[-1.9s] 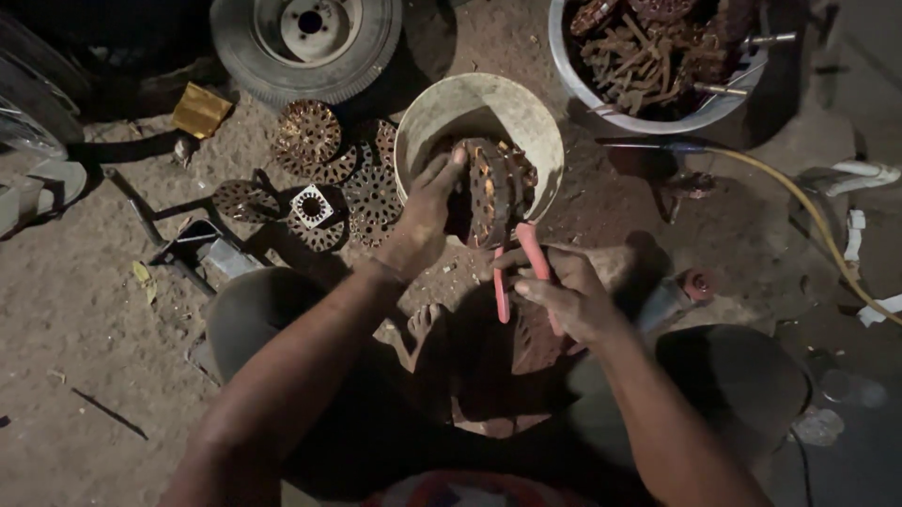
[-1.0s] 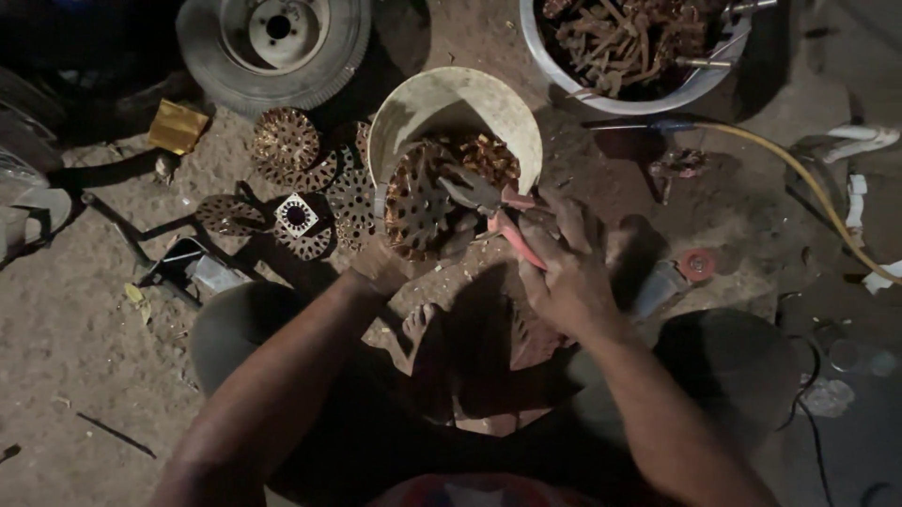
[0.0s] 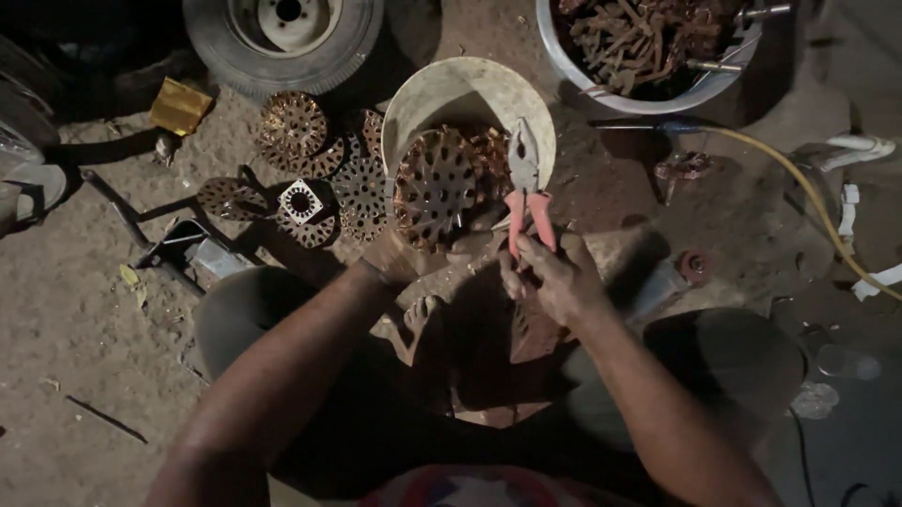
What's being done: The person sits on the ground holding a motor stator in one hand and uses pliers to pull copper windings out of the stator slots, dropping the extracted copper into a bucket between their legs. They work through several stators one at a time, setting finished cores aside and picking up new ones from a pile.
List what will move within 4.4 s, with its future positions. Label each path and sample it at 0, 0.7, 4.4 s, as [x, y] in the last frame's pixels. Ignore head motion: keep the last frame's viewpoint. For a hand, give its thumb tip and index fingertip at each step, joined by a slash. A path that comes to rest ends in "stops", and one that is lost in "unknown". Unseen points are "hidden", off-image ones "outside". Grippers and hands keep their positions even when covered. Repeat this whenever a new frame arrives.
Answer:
pliers with pink handles: [526, 194] [543, 216] [577, 198]
round slotted motor stator with copper windings: [435, 189] [484, 211] hidden
left hand: [465, 221]/[472, 222] [494, 175]/[455, 146] unknown
right hand: [526, 239]/[515, 251] [528, 255]/[522, 245] [552, 218]/[554, 204]

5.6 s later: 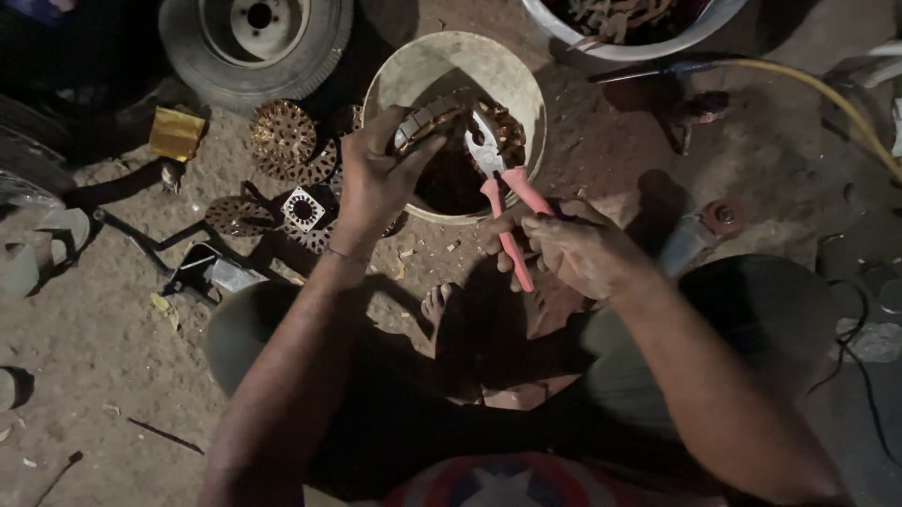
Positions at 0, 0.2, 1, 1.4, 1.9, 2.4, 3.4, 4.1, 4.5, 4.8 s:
pliers with pink handles: [502, 183] [501, 182] [491, 176] [495, 195] [493, 173] [492, 179] [544, 151] [490, 200] [501, 180] [514, 187]
round slotted motor stator with copper windings: [430, 127] [433, 129] [424, 146] [428, 135] [444, 165] [450, 179] [440, 154] [412, 142] [428, 143] [438, 145]
left hand: [442, 138]/[427, 115] [445, 141]/[430, 117] [433, 135]/[420, 105] [422, 153]/[407, 126] [444, 156]/[439, 130] [452, 165]/[436, 130] [422, 136]/[419, 114] [406, 126]/[393, 103] [436, 141]/[429, 120] [447, 155]/[435, 133]
right hand: [535, 233]/[512, 221] [510, 233]/[507, 238] [502, 227]/[506, 220] [535, 227]/[507, 235] [509, 228]/[512, 213] [502, 236]/[519, 213] [542, 195]/[528, 208] [510, 251]/[493, 229] [524, 234]/[505, 226] [542, 239]/[537, 236]

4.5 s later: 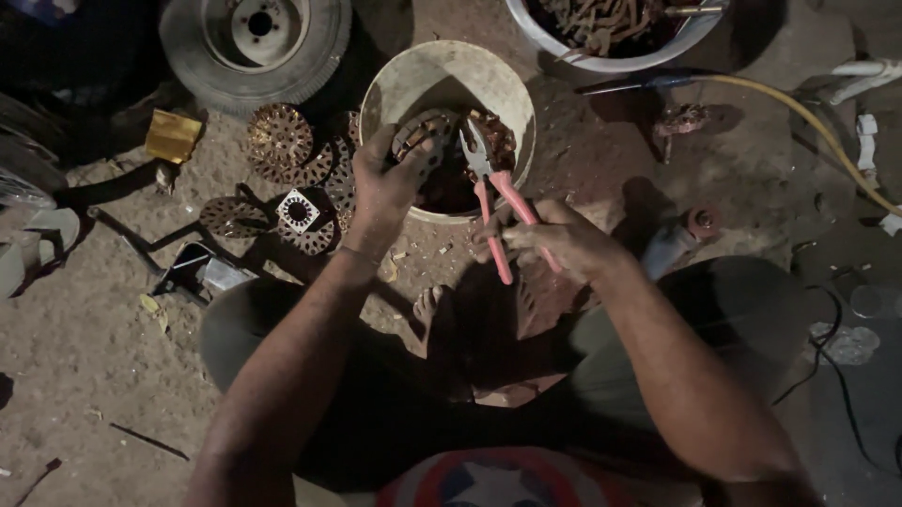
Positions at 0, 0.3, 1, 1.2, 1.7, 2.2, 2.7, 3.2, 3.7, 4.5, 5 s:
pliers with pink handles: [492, 182] [504, 188] [476, 208] [502, 180] [511, 168] [510, 165] [487, 186] [491, 185] [487, 193] [482, 186] [494, 188]
round slotted motor stator with copper windings: [423, 145] [432, 146] [395, 139] [386, 137] [426, 155] [420, 150] [404, 135] [412, 137] [424, 137] [421, 156] [442, 159]
left hand: [431, 143]/[424, 123] [441, 156]/[430, 134] [383, 122]/[376, 113] [369, 116]/[365, 111] [415, 134]/[405, 111] [405, 127]/[395, 110] [414, 126]/[402, 118] [424, 139]/[415, 116] [436, 147]/[424, 139] [432, 158]/[418, 126] [450, 162]/[438, 150]
right hand: [514, 232]/[496, 226] [531, 237]/[526, 236] [479, 256]/[491, 257] [498, 232]/[513, 247] [518, 216]/[531, 180] [507, 207]/[507, 222] [534, 234]/[491, 205] [529, 232]/[489, 209] [486, 240]/[492, 249] [482, 231]/[488, 212] [490, 232]/[496, 204]

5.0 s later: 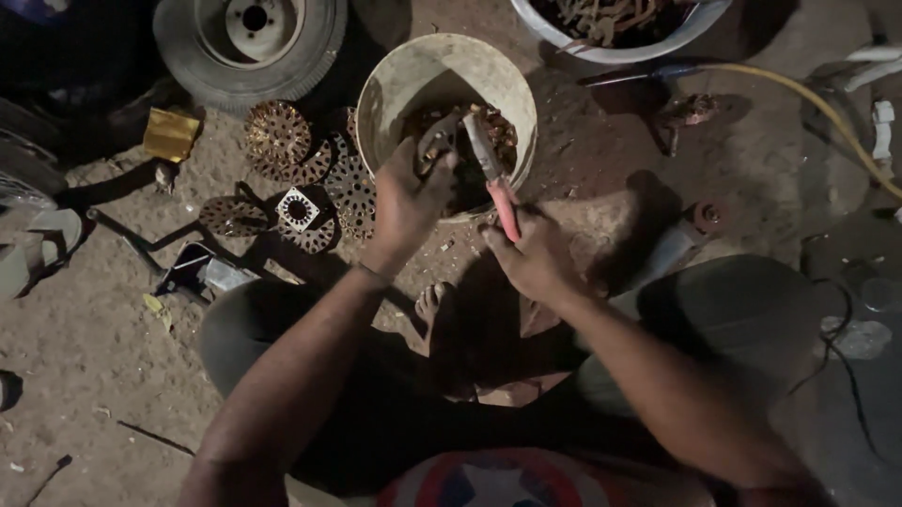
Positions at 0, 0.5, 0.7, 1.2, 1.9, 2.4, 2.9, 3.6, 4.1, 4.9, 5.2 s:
pliers with pink handles: [496, 184] [491, 188] [491, 182] [510, 179] [508, 187] [490, 196] [506, 194] [504, 192] [480, 195] [478, 198] [475, 191]
round slotted motor stator with copper windings: [441, 155] [437, 169] [446, 168] [408, 150] [417, 151] [398, 140] [436, 141] [439, 144] [433, 171] [391, 137] [399, 144]
left hand: [450, 158]/[437, 145] [437, 150]/[440, 130] [422, 140]/[445, 134] [392, 124]/[391, 119] [405, 126]/[398, 112] [401, 128]/[393, 118] [443, 155]/[421, 129] [443, 154]/[415, 127] [423, 140]/[419, 137] [389, 123]/[377, 113] [402, 132]/[391, 115]
right hand: [492, 230]/[498, 201] [495, 240]/[497, 245] [520, 233]/[521, 259] [494, 223]/[514, 231] [518, 241]/[518, 230] [513, 249]/[501, 230] [540, 252]/[523, 244] [517, 235]/[520, 253] [478, 242]/[494, 233] [500, 256]/[481, 225] [509, 237]/[475, 218]

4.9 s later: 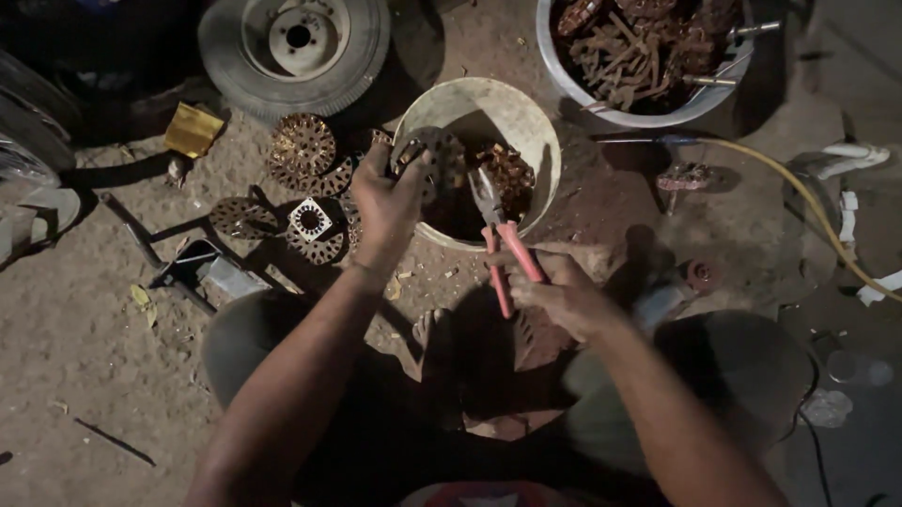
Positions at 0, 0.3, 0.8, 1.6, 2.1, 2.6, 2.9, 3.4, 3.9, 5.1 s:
pliers with pink handles: [499, 232] [501, 226] [515, 234] [497, 218] [502, 213] [512, 218] [552, 208] [526, 221] [520, 221] [484, 253]
round slotted motor stator with copper windings: [427, 166] [435, 173] [453, 170] [463, 178] [458, 195] [468, 201] [475, 190] [469, 195] [462, 178] [396, 148]
left hand: [427, 153]/[416, 142] [441, 163]/[432, 146] [457, 183]/[452, 158] [469, 177]/[462, 153] [463, 190]/[458, 192] [460, 186]/[469, 194] [451, 174]/[469, 180] [465, 182]/[464, 184] [466, 191]/[452, 171] [386, 132]/[390, 134]
right hand: [515, 290]/[497, 258] [530, 272]/[495, 251] [548, 262]/[526, 279] [489, 255]/[500, 251] [512, 262]/[524, 236] [520, 259]/[505, 278] [572, 253]/[558, 274] [531, 271]/[522, 264] [526, 268]/[520, 262] [479, 290]/[495, 298]

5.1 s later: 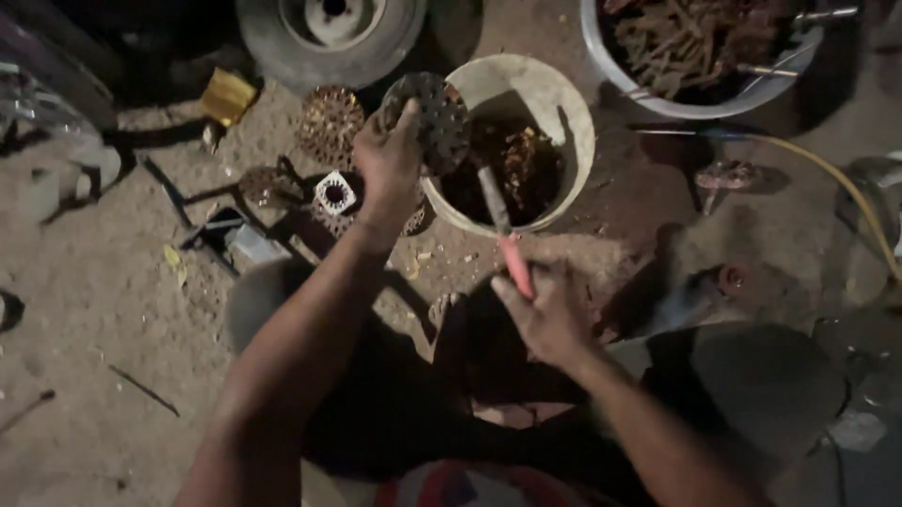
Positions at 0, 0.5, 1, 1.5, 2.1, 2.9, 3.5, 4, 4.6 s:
pliers with pink handles: [507, 239] [551, 213] [549, 212] [537, 221] [544, 222] [530, 212] [584, 186] [531, 234] [552, 220]
round slotted motor stator with copper windings: [426, 124] [478, 159] [491, 163] [488, 158] [494, 158] [488, 194] [506, 187] [469, 160] [483, 148]
left hand: [416, 107]/[420, 109] [471, 138]/[466, 133] [488, 163]/[479, 143] [497, 168]/[499, 146] [498, 178]/[495, 146] [495, 193]/[492, 167] [501, 176]/[499, 165] [471, 150]/[467, 135] [486, 168]/[479, 154]
right hand: [499, 277]/[516, 286] [541, 260]/[550, 249] [537, 254]/[536, 253] [545, 263]/[527, 254] [539, 270]/[537, 270] [529, 264]/[541, 227] [577, 225]/[563, 232] [540, 279]/[525, 261] [582, 261]/[557, 264]

